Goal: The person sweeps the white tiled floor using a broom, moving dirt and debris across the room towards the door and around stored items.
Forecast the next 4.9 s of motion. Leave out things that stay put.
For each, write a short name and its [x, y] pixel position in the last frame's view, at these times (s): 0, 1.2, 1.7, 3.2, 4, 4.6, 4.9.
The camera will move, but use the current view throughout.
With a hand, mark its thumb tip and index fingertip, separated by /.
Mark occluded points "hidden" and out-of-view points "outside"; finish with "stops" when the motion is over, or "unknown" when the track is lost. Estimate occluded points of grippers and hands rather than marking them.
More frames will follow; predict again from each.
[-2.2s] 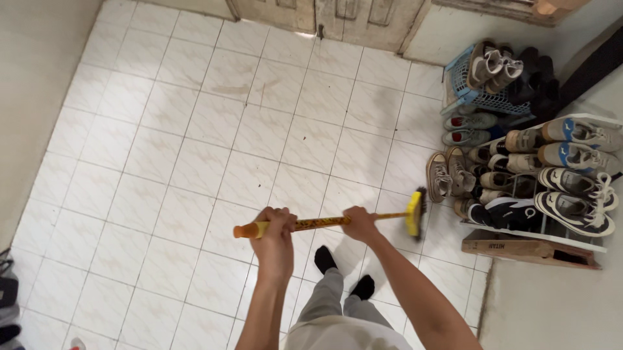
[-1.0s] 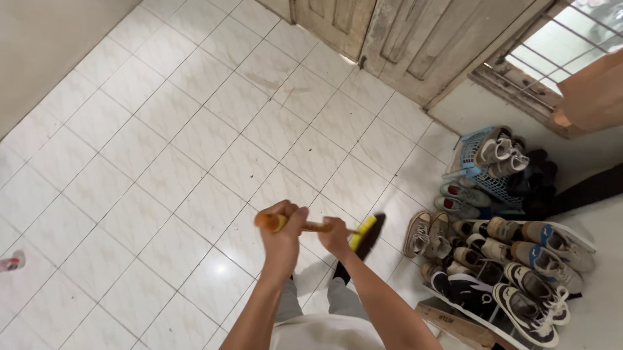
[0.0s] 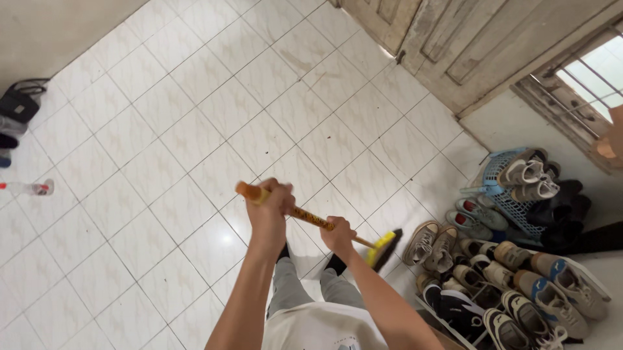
yellow broom with patterned handle: [321, 223] [301, 236] [249, 223] [224, 280] outside [151, 314] [172, 262]
left hand: [285, 192]/[274, 204] [261, 220]/[249, 243] [129, 263]/[149, 296] [138, 263]/[128, 284] outside outside [70, 336]/outside
right hand: [322, 226]/[326, 230] [309, 233]/[314, 238] [262, 211]/[267, 216] [251, 267]/[255, 275] [117, 330]/[129, 327] [197, 303]/[197, 296] [211, 258]/[214, 252]

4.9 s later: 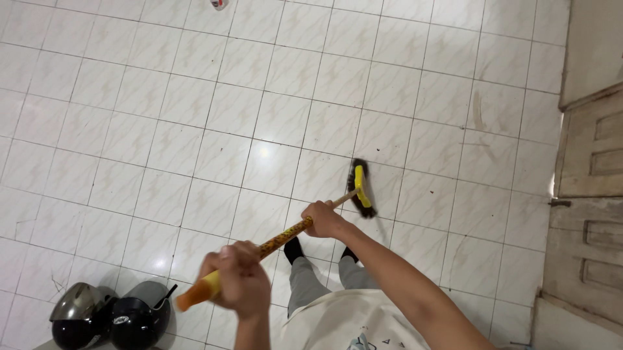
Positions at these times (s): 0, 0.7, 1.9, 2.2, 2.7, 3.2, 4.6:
yellow broom with patterned handle: [300, 227] [283, 218] [242, 158] [240, 137] [233, 125] [276, 144] [327, 56]
left hand: [230, 248]/[231, 273] [257, 249]/[260, 277] [175, 152]/[175, 181] [123, 109]/[117, 136] [209, 137]/[194, 159] [186, 129]/[174, 159] [343, 44]/[319, 55]
right hand: [306, 229]/[313, 229] [274, 219]/[285, 215] [255, 169]/[263, 169] [258, 153]/[265, 154] [240, 133]/[249, 137] [281, 148]/[290, 156] [315, 64]/[324, 75]

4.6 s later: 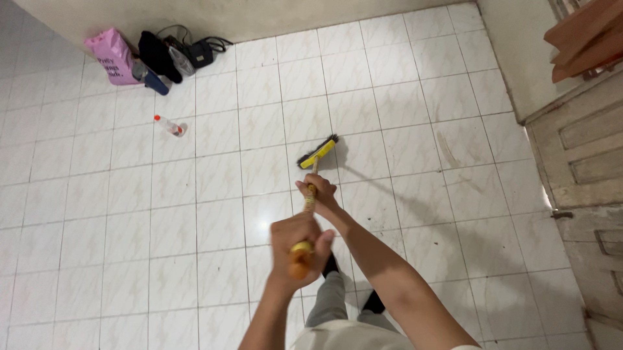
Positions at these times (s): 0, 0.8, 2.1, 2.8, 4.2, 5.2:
yellow broom with patterned handle: [311, 197] [300, 154] [436, 143] [529, 132] [521, 144] [514, 182]
left hand: [333, 229]/[311, 245] [279, 168]/[262, 186] [468, 146]/[451, 150] [573, 149]/[561, 149] [585, 128]/[570, 130] [564, 176]/[552, 179]
right hand: [297, 185]/[308, 193] [301, 146]/[310, 158] [409, 144]/[418, 154] [493, 130]/[502, 128] [480, 153]/[481, 151] [475, 181]/[479, 185]

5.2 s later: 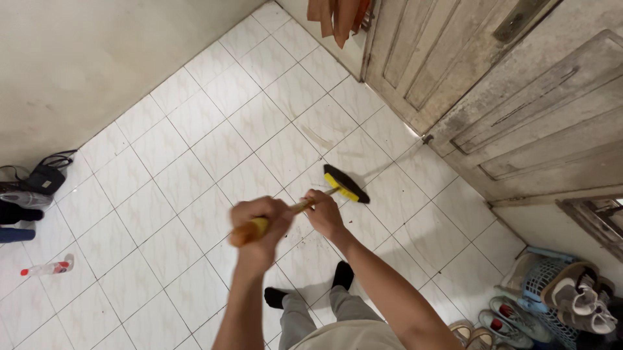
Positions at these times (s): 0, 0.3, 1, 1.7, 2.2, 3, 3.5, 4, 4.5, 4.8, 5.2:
yellow broom with patterned handle: [302, 206] [321, 196] [296, 223] [327, 246] [287, 280] [266, 329] [349, 330] outside [374, 346] outside outside
left hand: [288, 214]/[270, 230] [288, 212]/[265, 234] [266, 245]/[240, 262] [302, 277]/[288, 297] [194, 325]/[194, 335] outside [294, 342]/outside outside outside outside outside
right hand: [302, 202]/[307, 203] [329, 188]/[327, 188] [294, 214]/[305, 219] [334, 237]/[333, 229] [303, 262]/[301, 259] [274, 304]/[281, 304] [351, 310]/[356, 314] [304, 322]/[322, 331] [373, 317]/[377, 325] [321, 327]/[336, 339] [326, 339]/outside

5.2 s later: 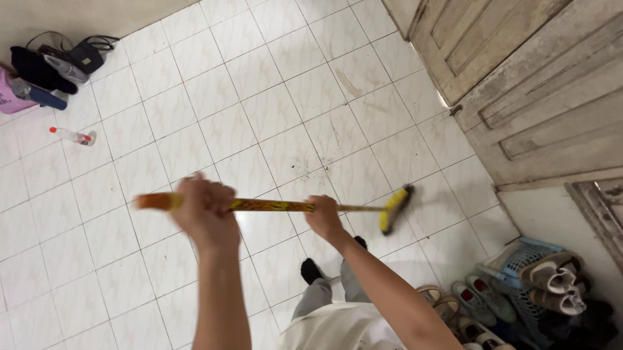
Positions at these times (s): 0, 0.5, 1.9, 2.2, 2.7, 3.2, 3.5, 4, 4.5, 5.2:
yellow broom with patterned handle: [300, 207] [285, 232] [311, 210] [363, 221] [303, 187] [382, 184] [315, 176] [339, 149] [257, 151] [265, 132]
left hand: [200, 179]/[199, 203] [255, 234]/[238, 260] [225, 179]/[224, 204] [322, 208]/[319, 226] [204, 168]/[210, 198] [347, 173]/[348, 193] [264, 168]/[267, 191] [288, 148]/[292, 161] [156, 151]/[160, 164] [203, 130]/[206, 145]
right hand: [304, 202]/[314, 214] [296, 214]/[305, 227] [320, 208]/[327, 215] [367, 216]/[373, 224] [302, 192]/[312, 201] [388, 188]/[391, 191] [313, 181]/[322, 186] [350, 159]/[352, 159] [275, 165]/[280, 168] [278, 147]/[280, 148]

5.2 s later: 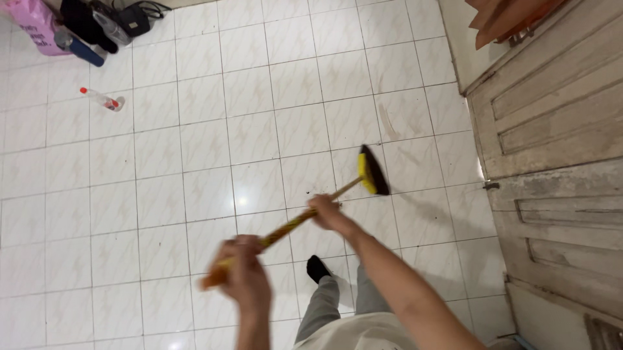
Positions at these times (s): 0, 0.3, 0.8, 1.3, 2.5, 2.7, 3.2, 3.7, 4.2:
yellow broom with patterned handle: [304, 216] [279, 207] [319, 189] [262, 207] [289, 263] [276, 275] [245, 295] [322, 309] [250, 329]
left hand: [245, 240]/[244, 261] [162, 244]/[170, 266] [288, 219]/[290, 235] [140, 249]/[144, 265] [203, 290]/[198, 309] [210, 312]/[198, 339] outside [265, 327]/outside outside
right hand: [309, 212]/[310, 214] [287, 212]/[289, 211] [329, 190]/[327, 188] [275, 210]/[273, 211] [308, 257]/[309, 256] [289, 256]/[297, 262] [254, 269]/[265, 276] [331, 289]/[335, 297] [255, 296]/[268, 305]

